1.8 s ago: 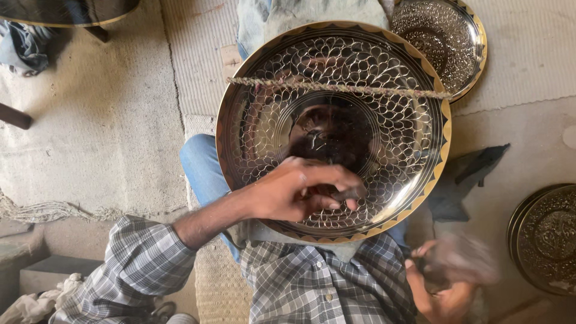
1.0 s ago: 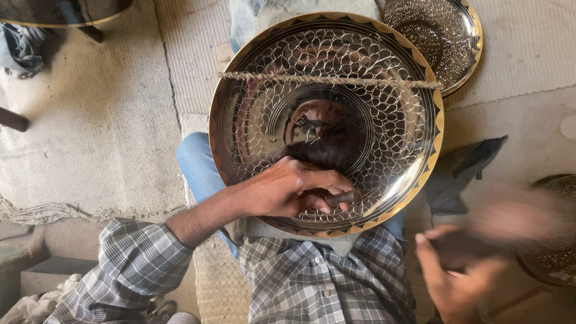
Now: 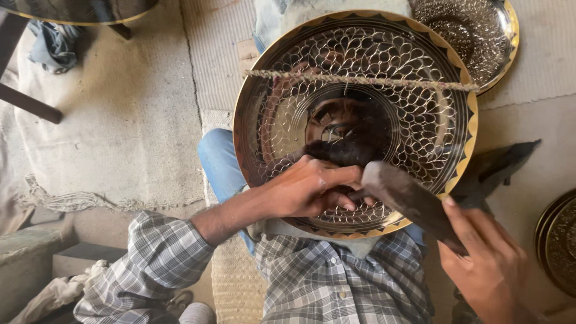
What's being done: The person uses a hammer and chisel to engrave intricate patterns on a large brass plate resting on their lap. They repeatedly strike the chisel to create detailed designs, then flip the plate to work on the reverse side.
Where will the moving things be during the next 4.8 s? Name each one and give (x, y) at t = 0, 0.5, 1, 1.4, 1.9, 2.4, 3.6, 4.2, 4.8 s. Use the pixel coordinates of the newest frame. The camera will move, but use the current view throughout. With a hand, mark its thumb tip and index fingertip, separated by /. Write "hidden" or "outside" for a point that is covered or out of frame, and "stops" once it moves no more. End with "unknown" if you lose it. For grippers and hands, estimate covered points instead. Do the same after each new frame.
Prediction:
dark wooden mallet: (414, 203) (468, 199) (430, 204) (419, 207) (475, 211) (482, 185) (430, 179) (432, 187) (494, 198)
small metal chisel: (358, 194) (365, 193) (364, 195) (362, 193) (357, 183) (352, 177) (359, 182) (351, 173) (369, 181)
left hand: (354, 206)/(374, 182) (352, 205)/(370, 186) (354, 207)/(371, 189) (353, 200)/(367, 188) (339, 190)/(364, 175) (342, 191)/(358, 171) (347, 190)/(366, 171) (345, 179)/(365, 164) (357, 192)/(377, 171)
right hand: (437, 237)/(468, 195) (437, 236)/(467, 196) (437, 235)/(457, 200) (434, 231)/(456, 201) (427, 232)/(494, 218) (445, 232)/(491, 200) (443, 226)/(476, 174) (436, 228)/(471, 181) (445, 228)/(497, 205)

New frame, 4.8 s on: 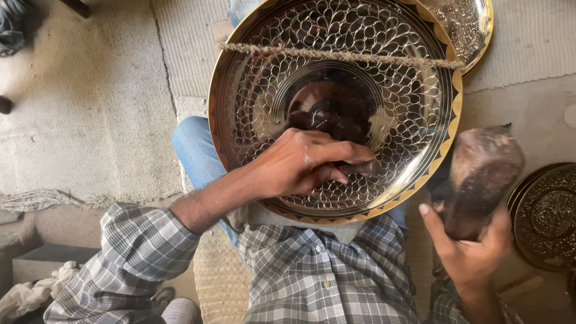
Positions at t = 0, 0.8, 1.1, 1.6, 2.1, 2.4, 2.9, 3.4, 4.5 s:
dark wooden mallet: (479, 183) (412, 169) (471, 157) (429, 165) (511, 160) (429, 164) (403, 173) (456, 163) (414, 168)
small metal chisel: (359, 167) (356, 166) (359, 168) (358, 170) (355, 160) (346, 152) (348, 170) (351, 169) (353, 170)
left hand: (347, 178)/(368, 156) (344, 174)/(369, 155) (345, 175)/(366, 154) (346, 178)/(365, 161) (349, 174)/(365, 147) (346, 170)/(356, 143) (339, 180)/(360, 159) stops
right hand: (431, 213)/(481, 189) (435, 204)/(452, 165) (432, 202)/(479, 155) (432, 204)/(464, 158) (438, 200)/(489, 170) (443, 199)/(469, 169) (436, 212)/(439, 184) (421, 204)/(457, 161) (441, 201)/(457, 159)

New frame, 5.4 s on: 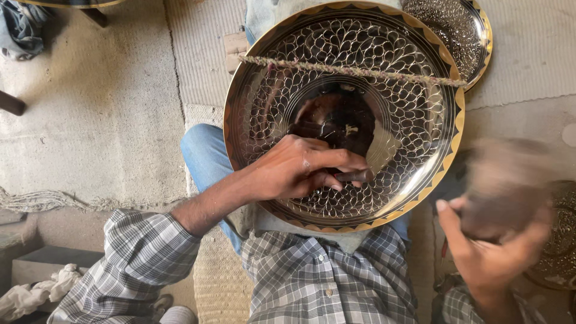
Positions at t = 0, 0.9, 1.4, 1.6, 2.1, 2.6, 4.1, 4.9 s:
dark wooden mallet: (504, 193) (417, 189) (425, 193) (421, 191) (457, 185) (417, 182) (494, 284) (442, 221)
small metal chisel: (352, 176) (353, 179) (353, 179) (354, 180) (354, 180) (354, 174) (358, 214) (359, 216)
left hand: (341, 188)/(364, 166) (341, 184)/(362, 170) (339, 185)/(362, 167) (337, 184)/(363, 168) (341, 187)/(366, 169) (343, 185)/(359, 167) (334, 214)/(375, 204) (330, 215)/(377, 210)
right hand: (446, 206)/(520, 186) (424, 222)/(458, 184) (427, 222)/(457, 180) (429, 220)/(454, 180) (433, 217)/(472, 175) (437, 214)/(452, 182) (425, 260)/(464, 251) (410, 247)/(432, 222)

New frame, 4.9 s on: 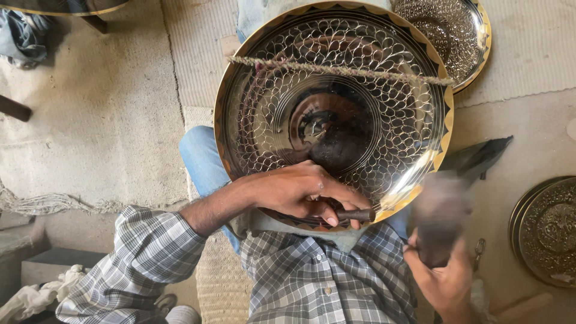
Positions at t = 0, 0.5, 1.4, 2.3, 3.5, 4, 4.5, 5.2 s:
dark wooden mallet: (440, 219) (396, 221) (416, 227) (453, 225) (411, 213) (431, 219) (423, 215) (501, 226)
small metal chisel: (355, 215) (351, 216) (354, 217) (352, 206) (354, 207) (354, 208) (354, 210) (354, 193)
left hand: (325, 214)/(372, 208) (321, 214)/(368, 210) (320, 212)/(367, 212) (340, 214)/(369, 194) (328, 208)/(364, 196) (322, 206)/(363, 198) (322, 206)/(367, 199) (343, 210)/(364, 182)
right hand: (408, 245)/(430, 220) (415, 247)/(426, 223) (415, 247)/(433, 219) (415, 243)/(456, 219) (410, 244)/(440, 214) (414, 238)/(435, 211) (419, 241)/(451, 206) (437, 234)/(500, 208)

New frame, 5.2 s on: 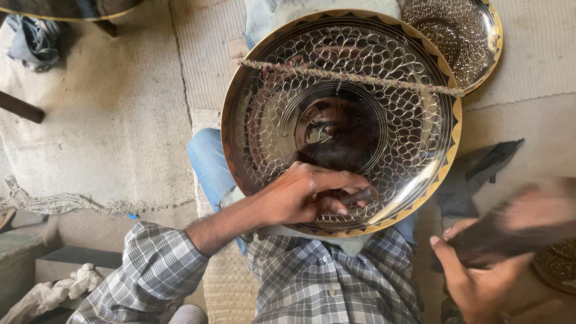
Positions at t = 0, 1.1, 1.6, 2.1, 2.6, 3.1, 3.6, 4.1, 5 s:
dark wooden mallet: (508, 229) (456, 217) (507, 276) (437, 204) (399, 201) (433, 198) (401, 203) (508, 211) (471, 206)
small metal chisel: (358, 195) (357, 196) (356, 195) (356, 198) (352, 199) (357, 203) (353, 203) (355, 187) (351, 167)
left hand: (347, 212)/(368, 184) (348, 209)/(369, 185) (345, 209)/(369, 188) (344, 212)/(370, 188) (345, 212)/(372, 190) (341, 208)/(372, 189) (341, 206)/(372, 189) (345, 203)/(360, 176) (345, 187)/(362, 161)
right hand: (443, 236)/(507, 211) (402, 231)/(424, 222) (445, 249)/(443, 248) (421, 238)/(456, 201) (424, 233)/(431, 197) (423, 231)/(457, 188) (429, 233)/(434, 200) (453, 225)/(494, 204) (421, 227)/(442, 218)

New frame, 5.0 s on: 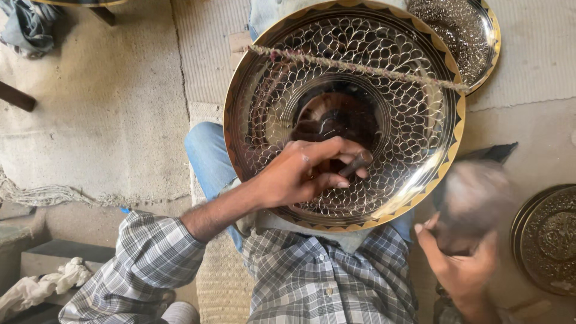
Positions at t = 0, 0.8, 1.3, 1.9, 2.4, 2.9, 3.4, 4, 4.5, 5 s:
dark wooden mallet: (470, 207) (509, 256) (399, 193) (398, 193) (445, 194) (407, 195) (459, 205) (501, 278) (454, 212) (403, 205)
small metal chisel: (355, 165) (361, 190) (355, 191) (354, 194) (361, 196) (358, 194) (362, 172) (366, 198) (365, 201) (359, 201)
left hand: (348, 185)/(366, 159) (348, 198)/(374, 181) (347, 199)/(372, 183) (347, 201)/(375, 183) (343, 199)/(378, 183) (347, 198)/(376, 181) (358, 188)/(371, 168) (352, 202)/(383, 190) (351, 205)/(382, 194) (345, 201)/(380, 195)
right hand: (419, 227)/(441, 218) (455, 237)/(508, 223) (428, 227)/(438, 194) (429, 227)/(434, 193) (430, 226)/(468, 178) (430, 218)/(443, 188) (423, 229)/(466, 203) (437, 243)/(501, 245) (418, 231)/(441, 221) (425, 229)/(438, 211)

